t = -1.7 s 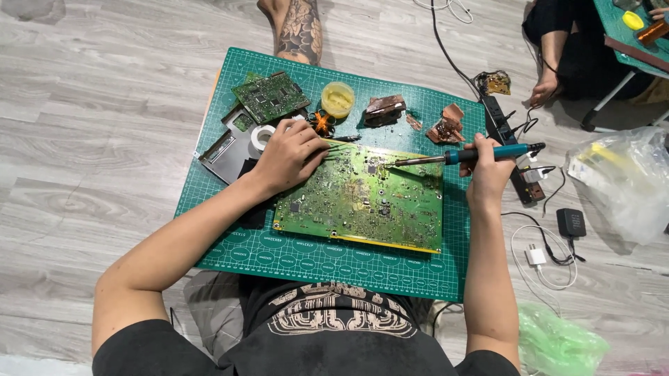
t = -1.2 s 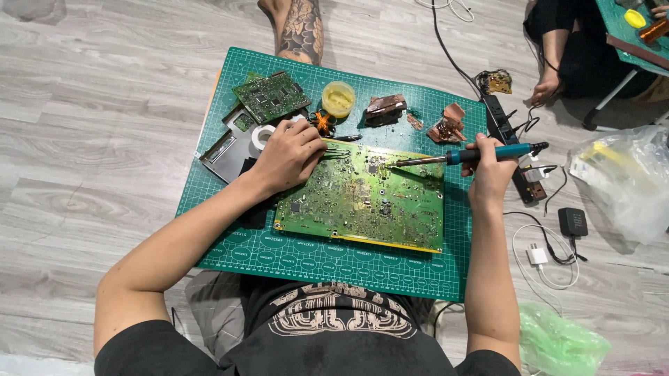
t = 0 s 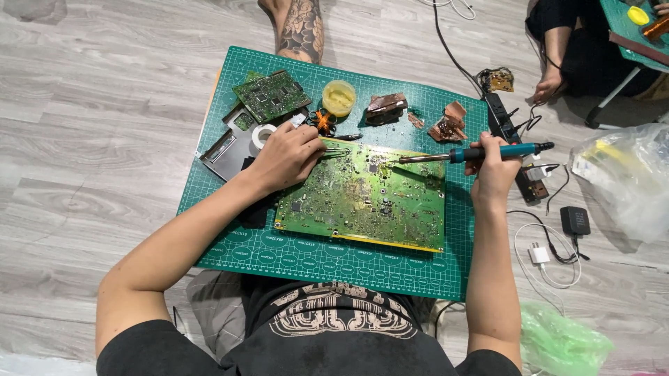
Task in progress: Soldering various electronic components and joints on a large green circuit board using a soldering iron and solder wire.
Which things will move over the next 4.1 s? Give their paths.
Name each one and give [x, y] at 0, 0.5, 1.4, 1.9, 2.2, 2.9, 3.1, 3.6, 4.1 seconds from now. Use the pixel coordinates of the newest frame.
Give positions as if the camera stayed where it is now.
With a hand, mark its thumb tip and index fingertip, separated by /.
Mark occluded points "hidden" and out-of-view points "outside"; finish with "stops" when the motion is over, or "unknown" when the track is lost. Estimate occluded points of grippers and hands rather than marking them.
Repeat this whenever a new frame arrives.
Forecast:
metal tweezers: [328, 153] [330, 151] [330, 151] [331, 152] [331, 151] [331, 165] stops
left hand: [323, 150]/[318, 149] [325, 149]/[320, 148] [325, 148]/[322, 147] [325, 149]/[322, 148] [325, 150]/[321, 147] [325, 160]/[323, 156] stops

